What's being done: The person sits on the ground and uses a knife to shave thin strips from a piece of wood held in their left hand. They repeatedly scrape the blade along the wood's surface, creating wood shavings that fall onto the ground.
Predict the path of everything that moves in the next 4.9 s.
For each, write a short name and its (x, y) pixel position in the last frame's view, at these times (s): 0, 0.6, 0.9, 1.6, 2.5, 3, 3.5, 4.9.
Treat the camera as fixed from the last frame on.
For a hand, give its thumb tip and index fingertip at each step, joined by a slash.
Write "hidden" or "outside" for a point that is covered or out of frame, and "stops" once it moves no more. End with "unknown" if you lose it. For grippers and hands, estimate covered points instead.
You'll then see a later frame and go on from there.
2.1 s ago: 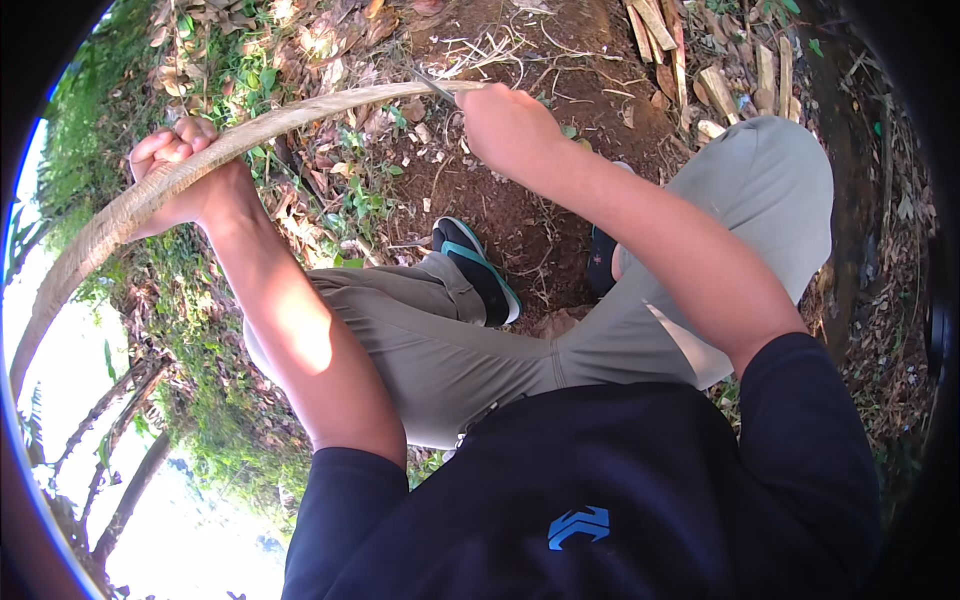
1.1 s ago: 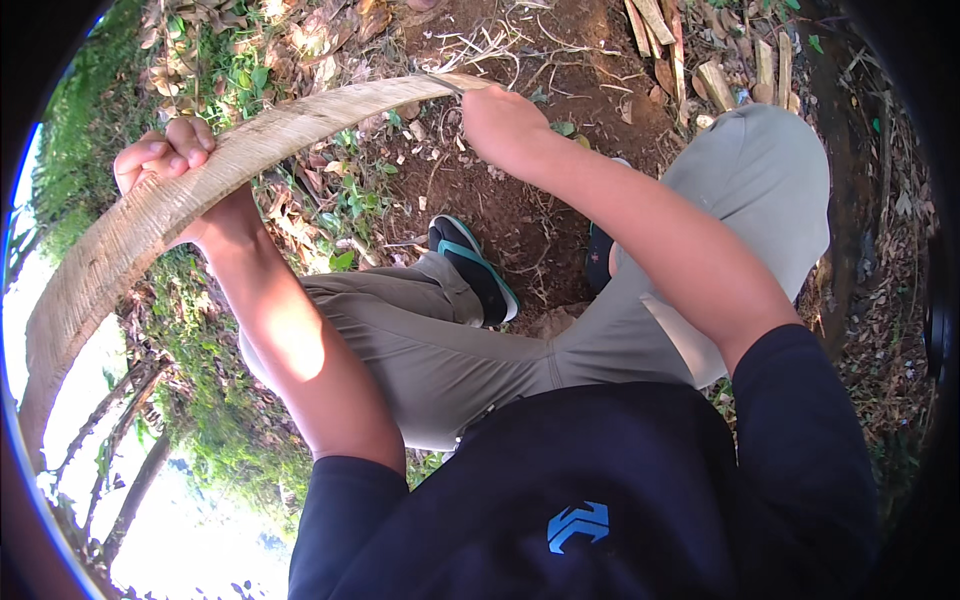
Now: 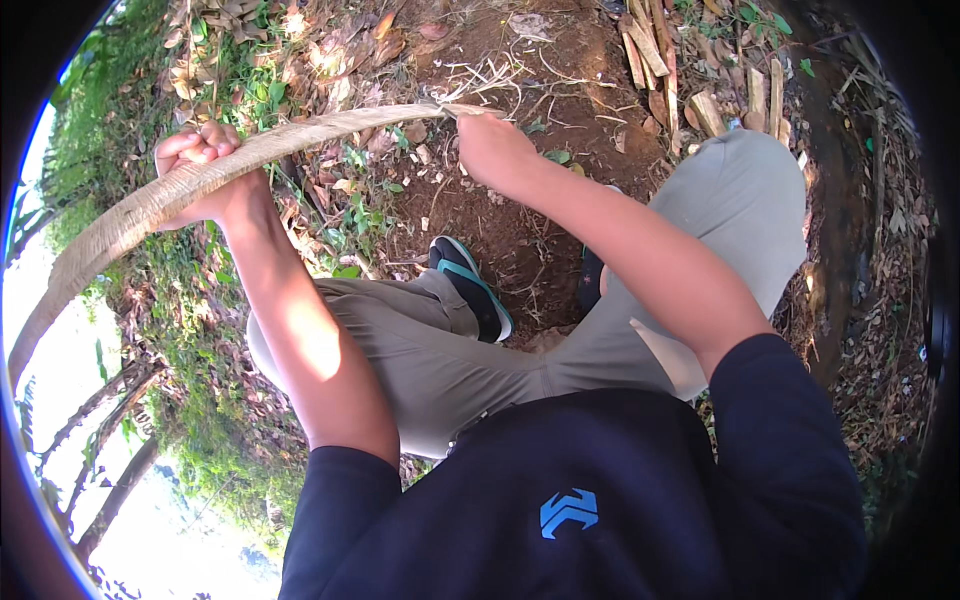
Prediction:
flat notched wooden plank: (247, 156) (242, 156) (246, 160) (230, 169) (234, 171) (241, 181) (242, 153) (249, 172)
small curved knife: (450, 112) (443, 109) (452, 117) (456, 118) (462, 125) (490, 121) (444, 125) (445, 129)
left hand: (134, 247)/(186, 148) (136, 237)/(190, 143) (138, 244)/(195, 143) (146, 246)/(199, 151) (144, 240)/(200, 146) (181, 175)/(226, 122) (143, 188)/(197, 153) (185, 143)/(211, 138)
right hand: (471, 140)/(467, 138) (471, 136)/(470, 138) (477, 144)/(477, 145) (485, 150)/(483, 149) (492, 153)/(493, 154) (509, 144)/(507, 143) (477, 162)/(480, 164) (476, 166)/(475, 166)

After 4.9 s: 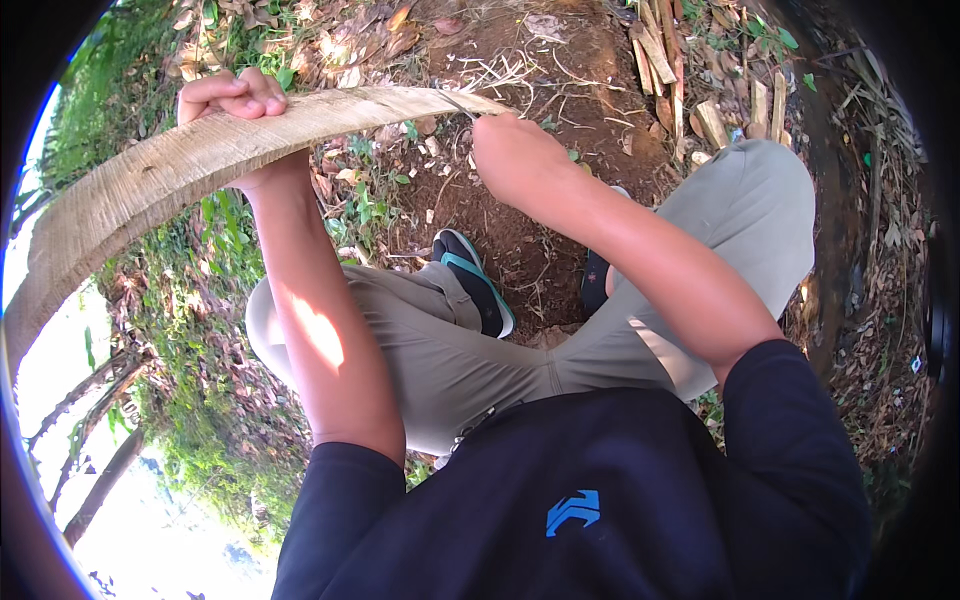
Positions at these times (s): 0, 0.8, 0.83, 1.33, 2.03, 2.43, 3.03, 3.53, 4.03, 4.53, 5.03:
flat notched wooden plank: (270, 133) (260, 126) (261, 125) (268, 139) (257, 127) (255, 126) (252, 127) (248, 125) (241, 125) (225, 110) (225, 65)
small curved knife: (468, 114) (457, 113) (458, 113) (474, 102) (432, 106) (448, 118) (443, 107) (449, 112) (450, 101) (441, 98) (461, 89)
left hand: (205, 96)/(234, 93) (141, 199)/(215, 103) (141, 199)/(216, 104) (212, 90)/(249, 90) (135, 208)/(206, 106) (146, 144)/(217, 101) (144, 212)/(208, 114) (143, 204)/(208, 107) (142, 197)/(209, 99) (147, 144)/(215, 73) (184, 111)/(237, 32)
right hand: (498, 154)/(496, 154) (490, 154)/(486, 145) (491, 154)/(486, 145) (495, 138)/(493, 136) (464, 139)/(459, 132) (479, 158)/(475, 157) (482, 135)/(481, 137) (477, 129)/(472, 132) (486, 123)/(489, 113) (496, 138)/(474, 110) (497, 107)/(478, 81)

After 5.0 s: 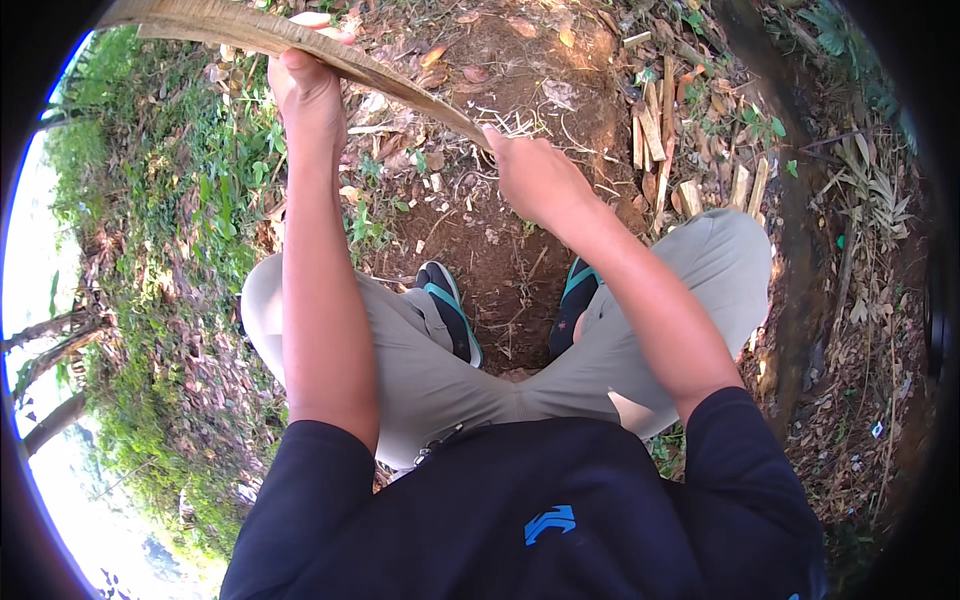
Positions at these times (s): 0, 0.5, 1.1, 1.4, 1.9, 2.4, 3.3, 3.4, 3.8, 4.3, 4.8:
flat notched wooden plank: (318, 45) (375, 47) (344, 49) (362, 45) stops
small curved knife: (485, 132) (513, 154) (498, 120) (479, 93) (484, 94) (482, 99) (486, 111) (484, 109) (501, 139) stops
left hand: (283, 66)/(328, 21) (345, 59)/(373, 36) (290, 19)/(291, 21) (323, 14)/(304, 10) (324, 16)/(310, 12) (331, 14)/(312, 10) (333, 11)/(313, 5) (325, 16)/(306, 11) (339, 13)/(327, 4) (333, 11)/(310, 9) (333, 14)/(309, 10)
right hand: (512, 153)/(499, 129) (531, 172)/(531, 171) (519, 144)/(513, 131) (503, 124)/(496, 110) (501, 125)/(496, 109) (502, 126)/(496, 111) (503, 138)/(498, 128) (500, 134)/(495, 122) (519, 163)/(511, 154) (519, 162)/(516, 155) (524, 158)/(520, 152)

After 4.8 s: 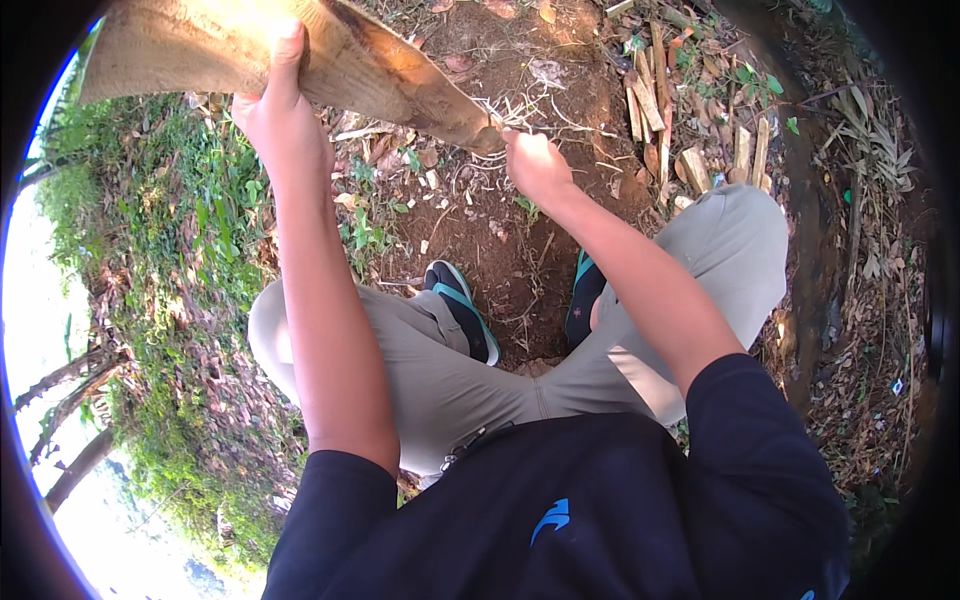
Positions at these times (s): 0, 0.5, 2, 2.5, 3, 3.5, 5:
flat notched wooden plank: (327, 57) (333, 52) (275, 84) (273, 118) (287, 124) stops
small curved knife: (499, 129) (508, 131) (500, 135) (520, 136) (497, 148) (498, 145) (490, 128)
left hand: (286, 27)/(263, 26) (289, 30)/(268, 26) (193, 82)/(216, 58) (161, 165)/(184, 114) (173, 167)/(215, 123) (173, 166)/(229, 122) (176, 160)/(226, 120)
right hand: (519, 142)/(514, 136) (521, 153)/(511, 137) (512, 149)/(511, 142) (534, 152)/(536, 154) (517, 162)/(517, 168) (519, 167)/(517, 163) (495, 136)/(484, 148)

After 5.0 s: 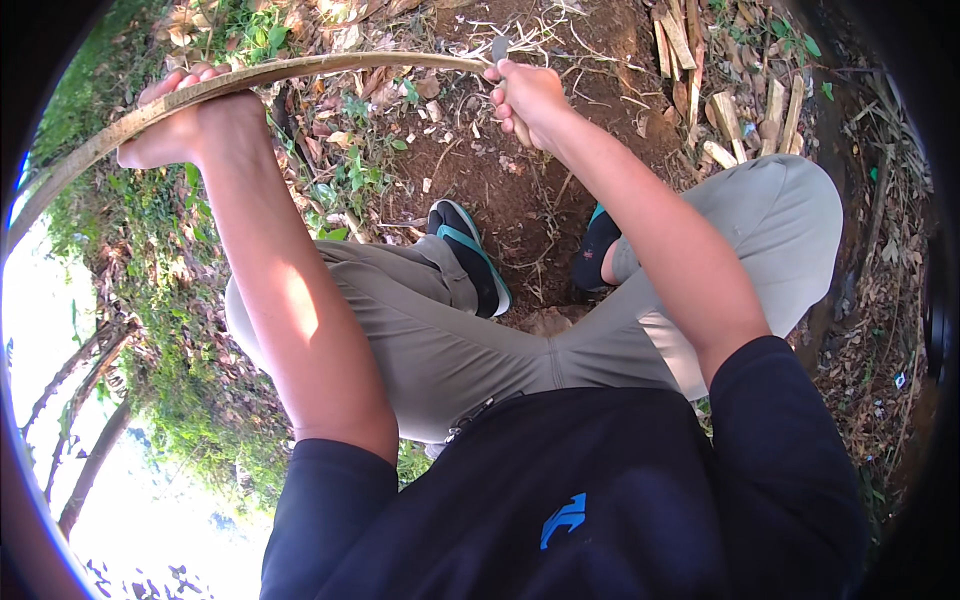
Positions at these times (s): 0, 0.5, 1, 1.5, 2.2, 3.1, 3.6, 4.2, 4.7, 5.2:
flat notched wooden plank: (245, 79) (238, 78) (245, 79) (252, 85) (238, 81) (231, 65) (241, 18) outside outside outside
small curved knife: (499, 57) (526, 70) (510, 85) (510, 91) (512, 83) (468, 47) (465, 39) (539, 2) outside outside
left hand: (124, 152)/(169, 93) (122, 112)/(177, 73) (114, 90)/(180, 69) (113, 94)/(181, 75) (127, 94)/(194, 68) (104, 168)/(189, 57) (99, 109)/(206, 0) outside outside outside
right hand: (506, 67)/(492, 80) (552, 95)/(552, 84) (527, 128)/(525, 120) (515, 135)/(514, 122) (533, 118)/(531, 90) (495, 77)/(504, 88) (488, 68)/(487, 86) (557, 33)/outside (509, 40)/outside (576, 13)/outside

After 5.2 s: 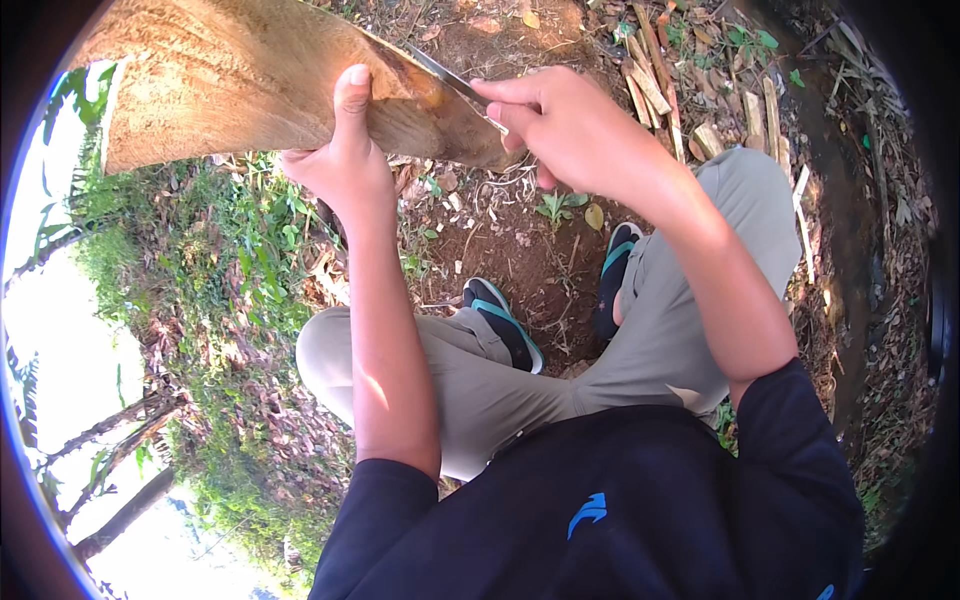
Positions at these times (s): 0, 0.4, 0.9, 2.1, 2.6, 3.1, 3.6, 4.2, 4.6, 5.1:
flat notched wooden plank: (322, 82) (316, 84) (300, 91) (278, 147) (271, 139) (266, 159) (270, 154) (271, 155) (275, 157) (259, 178)
small curved knife: (462, 88) (446, 90) (548, 132) (378, 123) (410, 131) (369, 127) (363, 141) (413, 134) (352, 136) (320, 149)
left hand: (359, 69)/(332, 69) (360, 74)/(325, 72) (343, 88)/(318, 79) (254, 129)/(248, 137) (248, 134)/(243, 134) (219, 144)/(228, 143) (223, 134)/(229, 137) (223, 140)/(222, 152) (224, 139)/(230, 147) (211, 171)/(226, 177)
right hand: (509, 119)/(490, 105) (494, 121)/(493, 116) (555, 152)/(554, 146) (393, 155)/(395, 157) (440, 163)/(436, 144) (396, 162)/(391, 149) (392, 183)/(391, 161) (424, 162)/(422, 153) (383, 184)/(381, 159) (346, 188)/(345, 166)

